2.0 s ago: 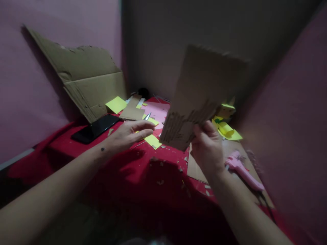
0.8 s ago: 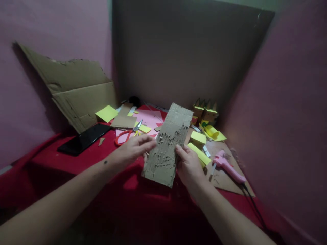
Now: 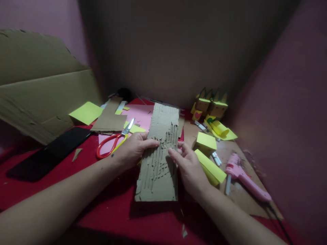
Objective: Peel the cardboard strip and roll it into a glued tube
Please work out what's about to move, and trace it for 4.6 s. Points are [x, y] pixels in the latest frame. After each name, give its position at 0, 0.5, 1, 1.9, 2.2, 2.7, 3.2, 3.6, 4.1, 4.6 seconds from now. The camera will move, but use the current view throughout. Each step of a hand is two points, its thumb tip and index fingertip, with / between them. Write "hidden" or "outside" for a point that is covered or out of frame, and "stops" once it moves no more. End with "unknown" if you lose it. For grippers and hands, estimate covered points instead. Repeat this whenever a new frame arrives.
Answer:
partly peeled corrugated cardboard strip: [161, 150] [155, 159] [154, 162] [151, 170] [151, 170] [152, 169] [151, 168] [152, 169] [150, 177] [150, 178]
left hand: [163, 144]/[165, 142] [158, 150]/[157, 154] [159, 154]/[158, 157] [160, 159]/[152, 163] [160, 158]/[157, 163] [160, 159]/[159, 165] [159, 161]/[159, 165] [159, 161]/[158, 165] [159, 167]/[157, 170] [159, 165]/[154, 169]
right hand: [170, 149]/[171, 144] [161, 148]/[161, 153] [163, 149]/[163, 158] [162, 158]/[163, 165] [166, 153]/[165, 160] [164, 155]/[164, 159] [173, 146]/[172, 152] [167, 152]/[166, 156] [167, 157]/[167, 163] [167, 157]/[166, 163]

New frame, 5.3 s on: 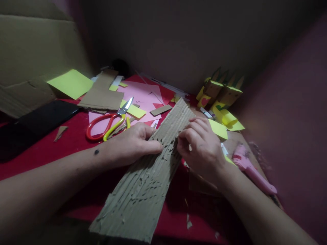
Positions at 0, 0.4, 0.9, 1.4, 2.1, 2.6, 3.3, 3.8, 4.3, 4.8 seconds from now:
partly peeled corrugated cardboard strip: [152, 165] [154, 162] [155, 159] [158, 162] [183, 102] [191, 98] [160, 148] [156, 158] [168, 157] [173, 154]
left hand: [165, 153]/[162, 156] [165, 151]/[165, 155] [164, 150]/[165, 152] [166, 152]/[162, 154] [170, 138]/[170, 137] [168, 143]/[157, 151] [171, 135]/[174, 124] [167, 127]/[168, 130] [161, 117]/[158, 135] [162, 144]/[176, 137]
right hand: [182, 134]/[181, 144] [178, 139]/[177, 142] [181, 134]/[178, 140] [174, 139]/[172, 149] [175, 133]/[172, 125] [177, 134]/[174, 124] [161, 146]/[153, 139] [159, 147]/[154, 135] [169, 141]/[163, 128] [177, 132]/[172, 127]

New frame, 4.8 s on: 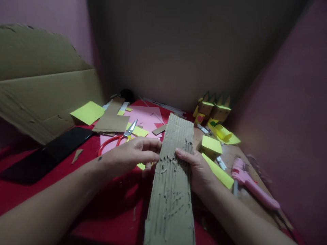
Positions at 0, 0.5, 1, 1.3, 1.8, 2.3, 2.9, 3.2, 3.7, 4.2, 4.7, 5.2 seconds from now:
partly peeled corrugated cardboard strip: [173, 170] [172, 171] [169, 172] [164, 172] [165, 172] [165, 173] [165, 175] [165, 176] [165, 177] stops
left hand: [163, 161]/[175, 154] [161, 166]/[177, 154] [165, 158]/[169, 159] [163, 162]/[171, 150] [160, 161]/[163, 161] [164, 164]/[161, 166] [165, 165]/[164, 166] [167, 165]/[161, 166] [167, 165]/[165, 161] [167, 164]/[164, 162] [167, 163]/[165, 162] [166, 165]/[164, 164]
right hand: [176, 150]/[172, 145] [176, 151]/[172, 143] [172, 151]/[172, 142] [168, 152]/[172, 141] [168, 153]/[169, 160] [167, 149]/[170, 156] [167, 152]/[169, 155] [165, 156]/[169, 156] [164, 158]/[167, 158] [164, 158]/[166, 158] [167, 159]/[166, 159] [169, 160]/[168, 165]

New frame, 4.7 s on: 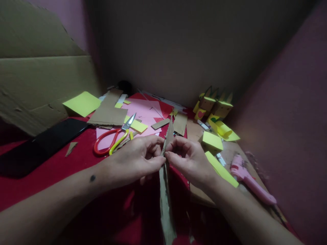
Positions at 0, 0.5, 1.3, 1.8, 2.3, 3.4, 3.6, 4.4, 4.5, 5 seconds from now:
left hand: [167, 158]/[165, 157] [166, 161]/[164, 160] [168, 160]/[168, 156] [169, 161]/[169, 155] [165, 161]/[164, 158] [165, 160]/[167, 156] [167, 162]/[169, 156] [161, 163]/[170, 152] stops
right hand: [168, 154]/[167, 154] [169, 155]/[168, 160] [169, 152]/[169, 154] [176, 143]/[176, 148] [166, 151]/[164, 154] [168, 152]/[167, 154] [169, 149]/[168, 153] [168, 151]/[165, 154] [167, 149]/[165, 154] [170, 147]/[165, 149]

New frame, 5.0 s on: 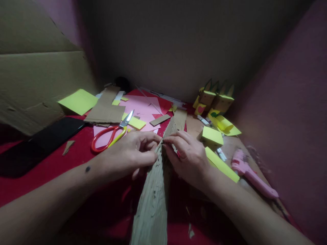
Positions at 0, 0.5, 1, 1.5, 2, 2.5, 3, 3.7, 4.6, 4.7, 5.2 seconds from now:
partly peeled corrugated cardboard strip: [158, 171] [159, 171] [159, 172] [159, 171] [159, 172] [162, 170] [159, 171] [157, 170] [162, 162] [163, 152] [166, 159]
left hand: [159, 159]/[167, 150] [162, 160]/[165, 156] [160, 159]/[165, 153] [162, 159]/[167, 154] [161, 160]/[167, 151] [162, 158]/[169, 147] [162, 154]/[167, 146] [162, 158]/[168, 148] [159, 145]/[163, 135] [158, 138]/[160, 126] [163, 131]/[161, 139]
right hand: [167, 143]/[163, 145] [169, 140]/[166, 148] [168, 143]/[164, 148] [171, 141]/[168, 150] [169, 143]/[165, 149] [178, 135]/[176, 141] [167, 149]/[168, 153] [173, 145]/[175, 152] [186, 131]/[185, 127] [183, 128]/[188, 118] [167, 161]/[162, 141]

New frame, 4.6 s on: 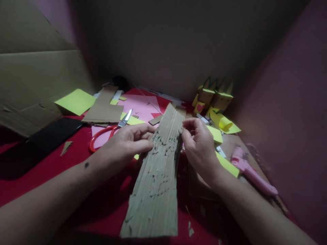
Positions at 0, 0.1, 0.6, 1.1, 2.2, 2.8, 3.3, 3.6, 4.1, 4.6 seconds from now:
partly peeled corrugated cardboard strip: [160, 162] [162, 151] [165, 158] [165, 160] [123, 110] [169, 141] [167, 132] [157, 125] [158, 146] [161, 156]
left hand: [158, 145]/[162, 134] [156, 138]/[158, 126] [162, 131]/[160, 139] [171, 143]/[171, 143] [140, 96]/[134, 96] [183, 121]/[180, 112] [177, 109]/[172, 105] [163, 101]/[161, 102] [168, 121]/[167, 118] [168, 119]/[166, 115]
right hand: [185, 130]/[183, 126] [182, 127]/[187, 117] [165, 160]/[161, 140] [164, 164]/[159, 145] [180, 138]/[171, 133] [172, 153]/[168, 145] [166, 153]/[159, 148] [157, 155]/[156, 155] [165, 160]/[158, 150] [163, 155]/[158, 151]

